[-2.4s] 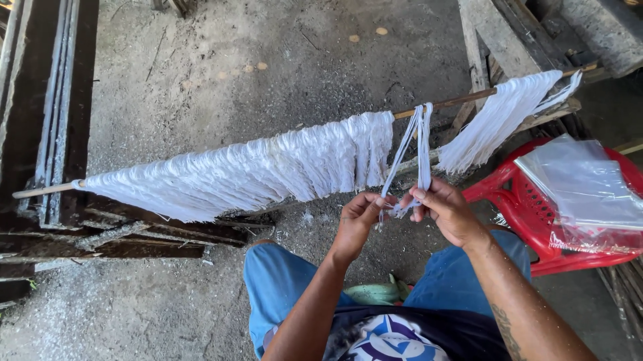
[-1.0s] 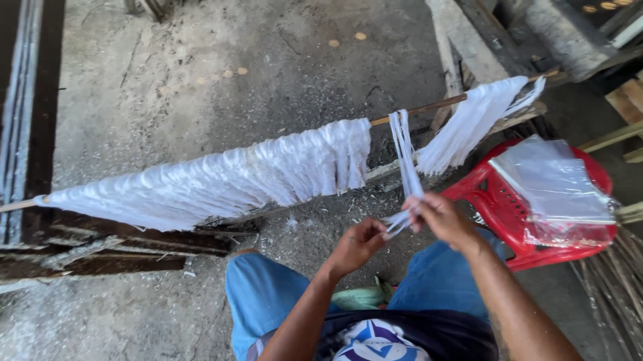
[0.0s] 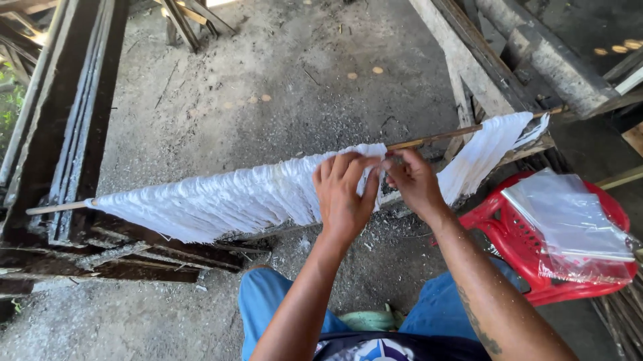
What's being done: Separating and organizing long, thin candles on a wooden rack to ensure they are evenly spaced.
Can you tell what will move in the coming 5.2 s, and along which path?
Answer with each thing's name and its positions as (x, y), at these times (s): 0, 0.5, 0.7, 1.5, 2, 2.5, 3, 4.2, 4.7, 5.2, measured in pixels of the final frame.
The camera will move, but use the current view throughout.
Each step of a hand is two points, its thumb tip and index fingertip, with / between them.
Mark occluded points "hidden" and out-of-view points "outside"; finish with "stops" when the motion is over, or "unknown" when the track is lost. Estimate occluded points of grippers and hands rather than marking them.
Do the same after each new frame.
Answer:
small bunch of thin white candle wicks: (383, 175) (402, 166) (416, 165) (424, 182) (427, 198) (416, 196) (418, 183) (411, 189) (420, 177) (413, 173)
left hand: (377, 170)/(377, 162) (385, 159)/(373, 143) (374, 162)/(372, 146) (388, 208)/(397, 194) (371, 194)/(379, 186) (425, 215)/(424, 218) (423, 206)/(424, 208) (397, 222)/(401, 230) (387, 175)/(391, 175) (398, 178)/(398, 176)
right hand: (387, 162)/(386, 153) (401, 162)/(401, 159) (412, 164)/(409, 163) (415, 226)/(407, 225) (428, 246)/(416, 243) (420, 212)/(418, 210) (427, 219)/(428, 220) (408, 203)/(411, 202) (434, 197)/(439, 197) (420, 183)/(416, 185)

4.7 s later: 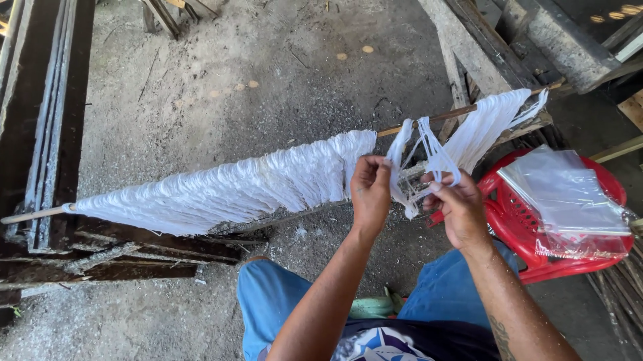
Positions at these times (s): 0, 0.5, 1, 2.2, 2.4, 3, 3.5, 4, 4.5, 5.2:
small bunch of thin white candle wicks: (417, 163) (410, 160) (409, 176) (398, 182) stops
left hand: (383, 163)/(387, 163) (394, 166)/(394, 164) (384, 206)/(386, 202) (401, 226)/(396, 225) (403, 230)/(396, 231) (388, 232)/(383, 233) (402, 245)/(396, 245) (402, 248)/(397, 245) (392, 249)/(388, 247) (398, 254)/(393, 252)
right hand: (432, 183)/(437, 183) (417, 170)/(413, 172) (426, 207)/(419, 207) (400, 221)/(403, 219) (401, 222)/(405, 222) (421, 205)/(424, 198) (395, 225)/(393, 224) (395, 236)/(394, 237) (408, 231)/(407, 232) (396, 241)/(392, 238)

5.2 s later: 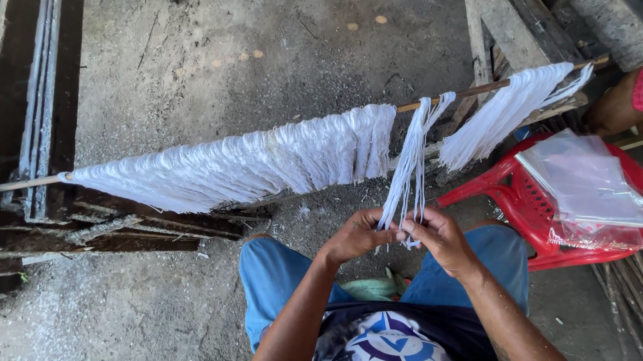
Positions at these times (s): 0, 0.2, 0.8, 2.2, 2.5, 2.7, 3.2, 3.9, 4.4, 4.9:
left hand: (408, 237)/(403, 235) (395, 228)/(390, 228) (402, 213)/(405, 207) (398, 209)/(393, 210) (382, 198)/(380, 198) (406, 210)/(399, 211) (392, 208)/(391, 201) (376, 205)/(375, 207) (398, 197)/(395, 198) (371, 189)/(374, 194)
right hand: (406, 224)/(401, 220) (435, 220)/(430, 218) (427, 250)/(414, 233) (405, 202)/(400, 194) (418, 198)/(415, 194) (405, 206)/(399, 193) (427, 183)/(428, 188) (401, 204)/(405, 206) (401, 207)/(404, 207) (420, 201)/(424, 202)

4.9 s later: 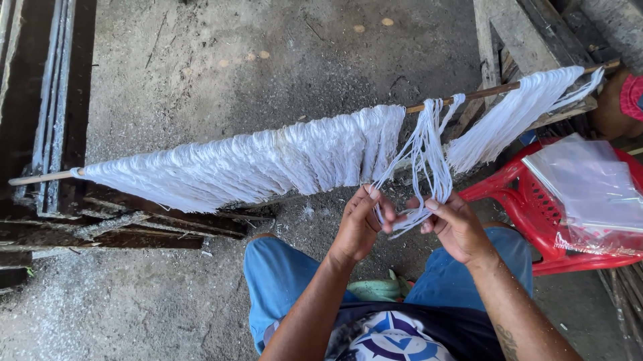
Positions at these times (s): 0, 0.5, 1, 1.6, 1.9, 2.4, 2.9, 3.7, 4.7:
small bunch of thin white candle wicks: (425, 160) (423, 159) (427, 158) (422, 160) (421, 154) (414, 172) (414, 161) (421, 160) (426, 158)
left hand: (378, 189)/(380, 194) (413, 202)/(409, 202) (395, 193)/(392, 196) (388, 208)/(392, 223) (372, 211)/(379, 232) (384, 209)/(388, 208) (413, 195)/(412, 190) (405, 199)/(402, 200) (412, 191)/(412, 194)
right hand: (427, 202)/(431, 203) (418, 208)/(417, 202) (421, 198)/(424, 198) (444, 189)/(433, 193) (442, 172)/(432, 168) (404, 223)/(394, 233) (436, 190)/(442, 175) (422, 187)/(418, 186) (428, 197)/(429, 195)

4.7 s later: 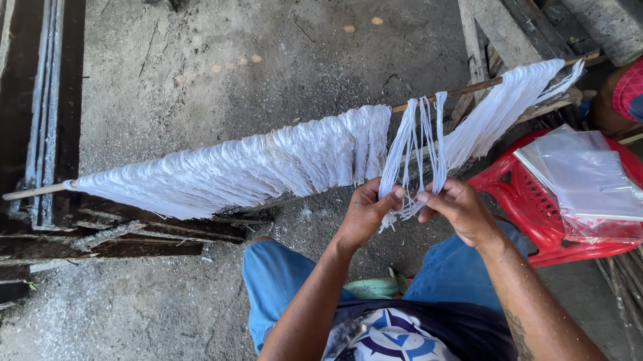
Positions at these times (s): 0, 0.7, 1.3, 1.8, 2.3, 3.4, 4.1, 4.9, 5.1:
small bunch of thin white candle wicks: (416, 156) (413, 159) (416, 159) (529, 122) hidden hidden hidden hidden hidden
small bunch of thin white candle wicks: hidden hidden hidden hidden hidden (422, 143) (438, 163) (418, 161) (414, 158)
left hand: (403, 190)/(403, 193) (402, 191)/(403, 190) (397, 215)/(407, 224) (396, 232)/(398, 225) (379, 127)/(377, 114) (379, 129)/(375, 108) (391, 168)/(390, 154) (422, 199)/(423, 205) (413, 193)/(416, 198)
right hand: (420, 195)/(421, 193) (412, 199)/(412, 197) (435, 182)/(427, 185) (549, 150)/(545, 148) (418, 210)/(422, 204) (416, 169)/(406, 174) (438, 218)/(426, 224) (427, 189)/(426, 184) (444, 187)/(440, 185)

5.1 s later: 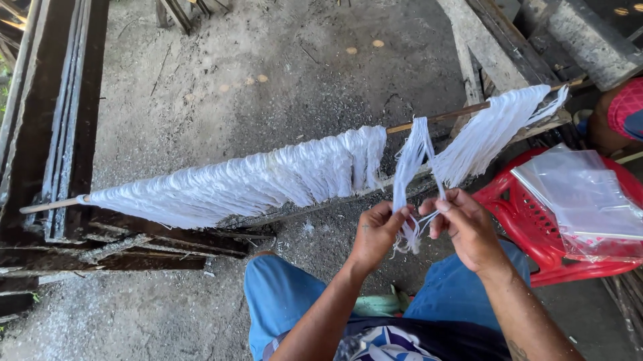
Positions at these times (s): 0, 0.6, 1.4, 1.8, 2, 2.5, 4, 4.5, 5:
left hand: (410, 209)/(413, 214) (409, 224)/(406, 223) (413, 211)/(413, 212) (394, 208)/(399, 208) (386, 212)/(395, 214) (401, 222)/(397, 220) (379, 220)/(382, 223) (393, 228)/(385, 226) (375, 218)/(377, 206)
right hand: (441, 203)/(437, 201) (409, 213)/(407, 213) (413, 207)/(412, 200) (428, 209)/(423, 207) (441, 203)/(431, 203) (402, 214)/(401, 209) (422, 201)/(414, 202) (397, 218)/(397, 215) (411, 214)/(410, 211)

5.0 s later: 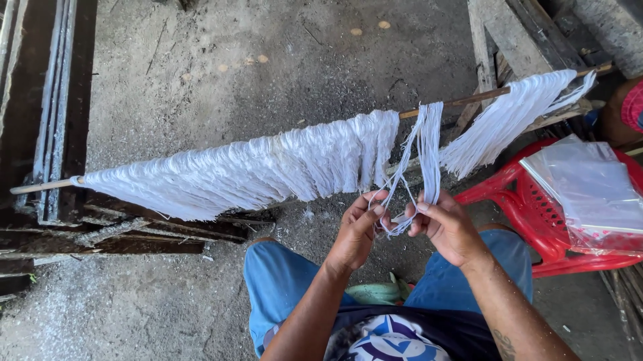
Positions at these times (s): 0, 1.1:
left hand: (382, 207)/(384, 195) (393, 224)/(393, 224)
right hand: (419, 203)/(418, 200) (404, 217)/(403, 214)

